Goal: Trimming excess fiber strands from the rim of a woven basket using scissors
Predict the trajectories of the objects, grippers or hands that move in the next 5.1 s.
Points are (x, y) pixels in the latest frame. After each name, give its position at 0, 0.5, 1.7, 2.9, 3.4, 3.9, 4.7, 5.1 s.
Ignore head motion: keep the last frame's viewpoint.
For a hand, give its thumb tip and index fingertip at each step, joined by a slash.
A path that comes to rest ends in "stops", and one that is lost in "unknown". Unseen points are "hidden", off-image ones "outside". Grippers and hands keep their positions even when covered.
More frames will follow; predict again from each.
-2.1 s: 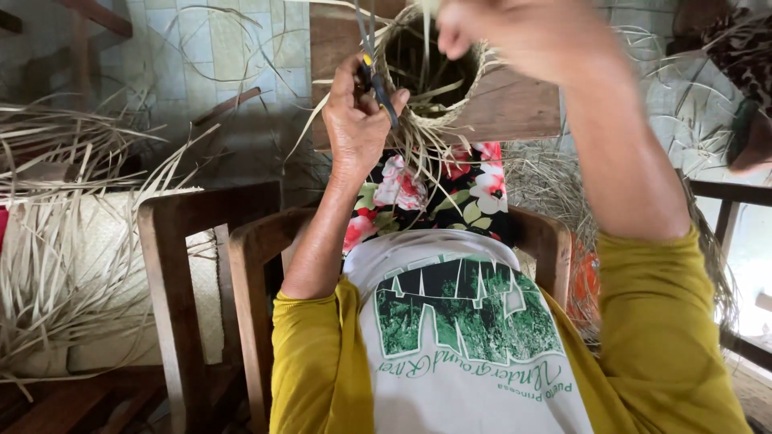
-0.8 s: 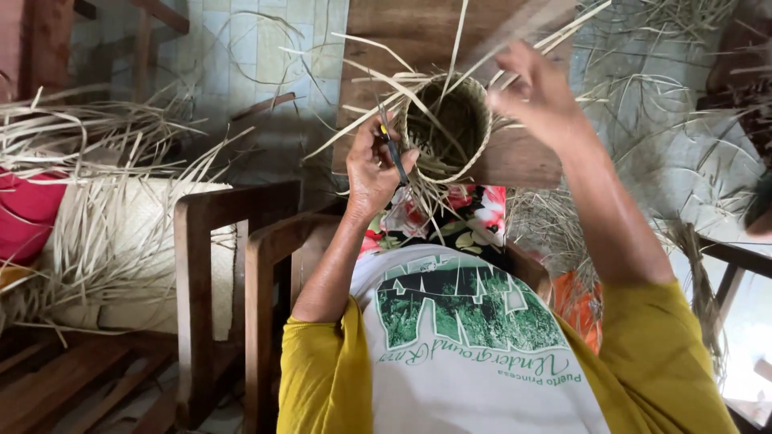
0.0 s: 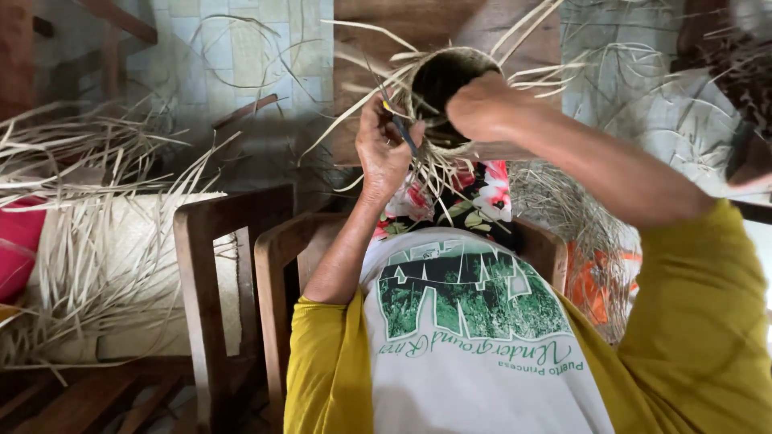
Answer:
black and yellow scissors: (387, 106) (368, 104) (431, 82) (404, 106) (428, 179) (430, 174) (425, 164) (426, 164)
small woven basket: (455, 96) (454, 89) (438, 100) (441, 97) (415, 102) (413, 105) (406, 100) (406, 99)
left hand: (419, 123)/(390, 93) (405, 121)/(377, 90) (428, 111)/(428, 74) (433, 120)/(410, 85) (429, 224)/(431, 218) (429, 214)/(443, 196) (420, 196)/(429, 196) (422, 197)/(434, 188)
right hand: (464, 108)/(465, 130) (446, 112)/(453, 100) (471, 123)/(471, 140) (475, 129)/(469, 138) (469, 127)/(468, 133) (466, 129)/(469, 141) (458, 131)/(470, 142) (459, 130)/(460, 142)

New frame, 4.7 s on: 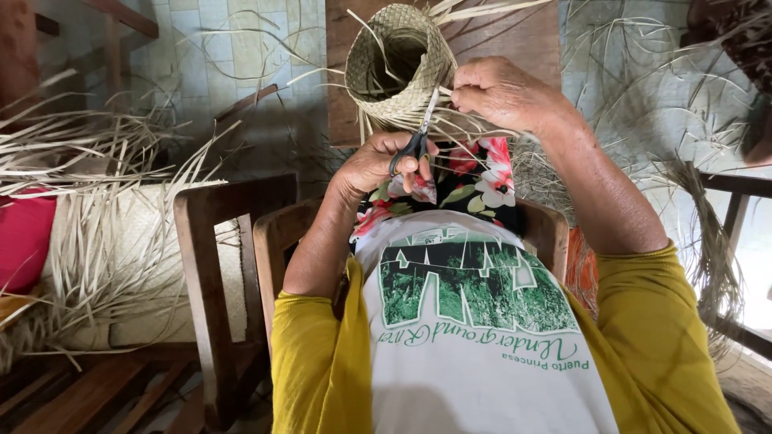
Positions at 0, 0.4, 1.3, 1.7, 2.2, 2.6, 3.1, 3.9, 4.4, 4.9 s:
black and yellow scissors: (422, 131) (423, 132) (371, 92) (355, 98) (372, 121) (373, 105) (395, 106) (446, 98) (421, 66) (402, 50)
small woven basket: (401, 66) (401, 65) (430, 75) (439, 75) (434, 72) (431, 68) (432, 64) (427, 65) (425, 60) (430, 66)
left hand: (417, 165)/(427, 166) (420, 165)/(433, 158) (393, 110)/(357, 81) (388, 110)/(350, 86) (391, 115)/(369, 96) (398, 107)/(362, 84) (421, 116)/(380, 85) (420, 112)/(427, 76) (432, 96)/(408, 49) (428, 90)/(397, 41)
right hand: (456, 98)/(468, 110) (457, 97)/(458, 110) (467, 57)/(465, 60) (418, 97)/(421, 99) (497, 65)/(498, 73) (405, 109)/(406, 107) (395, 84)/(407, 88) (482, 109)/(480, 119) (475, 70)/(474, 85) (469, 91)/(473, 91)

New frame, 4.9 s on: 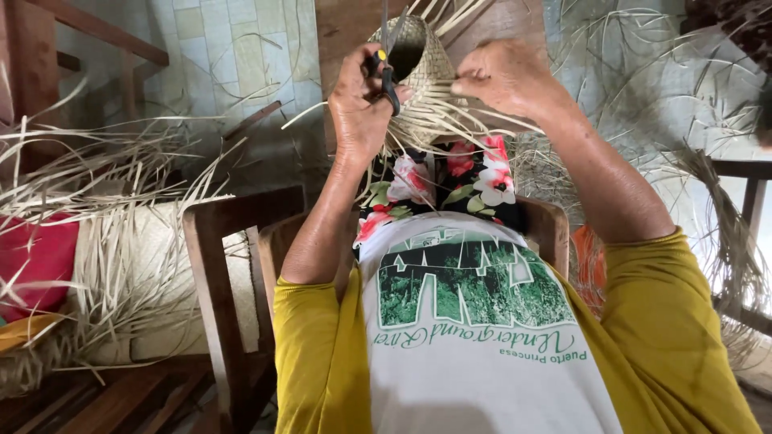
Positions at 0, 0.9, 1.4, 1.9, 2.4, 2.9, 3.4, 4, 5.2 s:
black and yellow scissors: (384, 57) (411, 61) (393, 58) (354, 62) (409, 157) (410, 142) (404, 134) (407, 137) (366, 93)
small woven basket: (413, 70) (404, 76) (403, 73) (398, 69) (393, 74) (388, 75) (385, 74) (391, 73) (415, 83)
left hand: (413, 93)/(378, 48) (425, 90)/(397, 48) (417, 90)/(383, 49) (395, 85)/(349, 47) (402, 194)/(423, 181) (407, 174)/(425, 166) (392, 164)/(421, 155) (403, 176)/(416, 166) (395, 114)/(376, 87)
right hand: (455, 91)/(459, 92) (444, 96)/(448, 104) (450, 91)/(450, 98) (444, 90)/(448, 99) (448, 86)/(456, 95) (443, 93)/(449, 103) (438, 102)/(445, 108) (448, 100)/(451, 109) (419, 87)/(413, 104)

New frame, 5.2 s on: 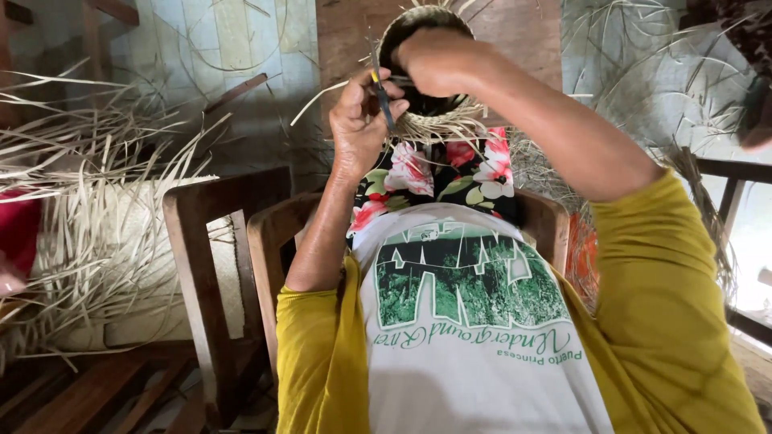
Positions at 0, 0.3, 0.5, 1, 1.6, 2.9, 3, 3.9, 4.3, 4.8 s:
black and yellow scissors: (375, 77) (378, 84) (376, 82) (389, 64) (400, 49) (426, 134) (427, 132) (427, 123) (385, 83) (379, 80)
small woven basket: (428, 70) (426, 69) (425, 72) (420, 51) (418, 56) (409, 54) (409, 54) (407, 54) (426, 65) (427, 65)
left hand: (405, 103)/(386, 72) (404, 110)/(384, 74) (406, 109)/(388, 76) (408, 95)/(384, 64) (418, 86)/(396, 57) (425, 173)/(438, 162) (424, 168)/(441, 158) (422, 158)/(433, 156) (404, 107)/(384, 75) (409, 101)/(389, 73)
right hand: (431, 73)/(422, 92) (497, 91)/(492, 93) (467, 119)/(471, 119) (468, 84)/(473, 93) (454, 69)/(461, 87) (460, 76)/(464, 82) (459, 74)/(467, 85) (460, 85)/(468, 94) (482, 94)/(486, 102) (439, 71)/(439, 87)

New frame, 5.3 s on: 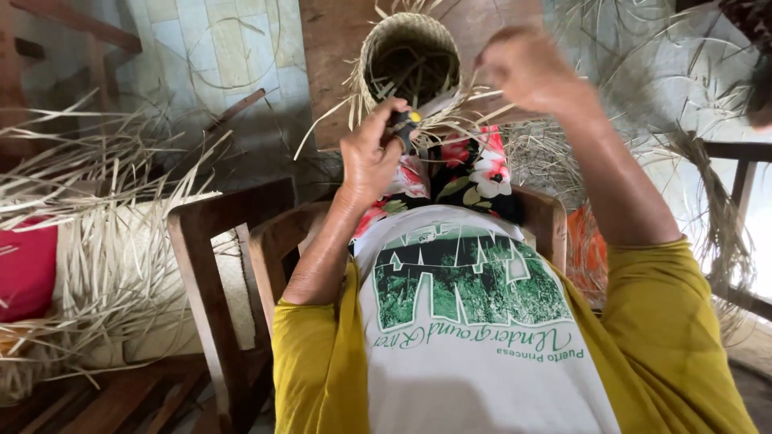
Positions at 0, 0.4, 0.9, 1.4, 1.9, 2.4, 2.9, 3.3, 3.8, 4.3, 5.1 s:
black and yellow scissors: (413, 117) (346, 65) (339, 55) (350, 53) (392, 141) (408, 141) (408, 132) (409, 122) (382, 118) (326, 89) (349, 63)
small woven basket: (410, 70) (390, 56) (390, 52) (391, 58) (377, 65) (376, 66) (375, 65) (374, 61) (386, 62) (399, 69) (389, 48)
left hand: (408, 126)/(399, 101) (372, 96)/(345, 60) (371, 90)/(346, 60) (377, 86)/(346, 61) (398, 187)/(414, 163) (411, 183)/(424, 167) (410, 169)/(425, 155) (401, 153)/(423, 147) (382, 142)/(395, 155) (368, 103)/(346, 79) (376, 92)/(349, 59)
right hand: (495, 74)/(485, 81) (449, 104)/(444, 104) (431, 82)/(425, 87) (431, 74)/(432, 82) (438, 80)/(440, 88) (435, 79)/(441, 87) (435, 83)/(442, 92) (435, 94)/(446, 101) (457, 97)/(459, 102) (397, 66)/(398, 78) (446, 90)/(435, 89)

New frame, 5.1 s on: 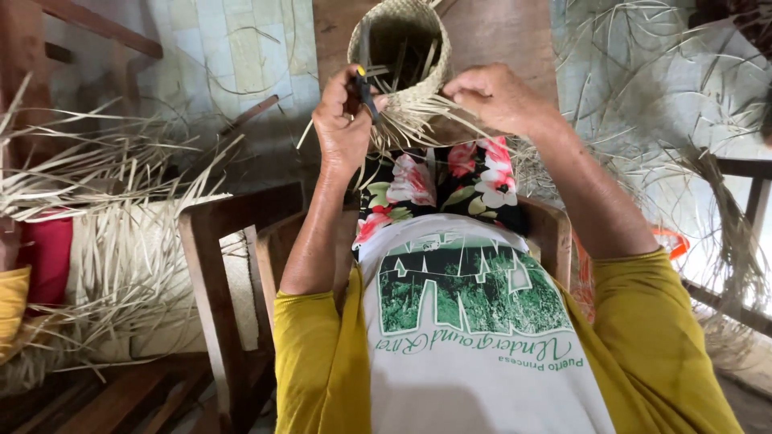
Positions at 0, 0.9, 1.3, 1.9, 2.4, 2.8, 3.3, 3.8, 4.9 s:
black and yellow scissors: (361, 72) (377, 66) (374, 103) (429, 144) (430, 132) (432, 125) (351, 117) (374, 111) (367, 61)
small woven basket: (399, 58) (415, 64) (410, 60) (405, 68) (399, 71) (396, 71) (419, 70) (415, 74) (400, 65)
left hand: (386, 100)/(360, 68) (405, 101)/(387, 88) (387, 138)/(396, 124) (428, 183)/(438, 172) (431, 165)/(443, 154) (432, 158)/(441, 154) (367, 130)/(380, 111) (402, 127)/(386, 101) (392, 99)/(365, 71)
right hand: (455, 100)/(444, 98) (453, 86)/(455, 92) (461, 76)/(463, 84) (462, 78)/(466, 87) (459, 84)/(460, 92) (458, 89)/(460, 99) (462, 49)/(462, 50) (404, 92)/(416, 108) (441, 86)/(441, 89)

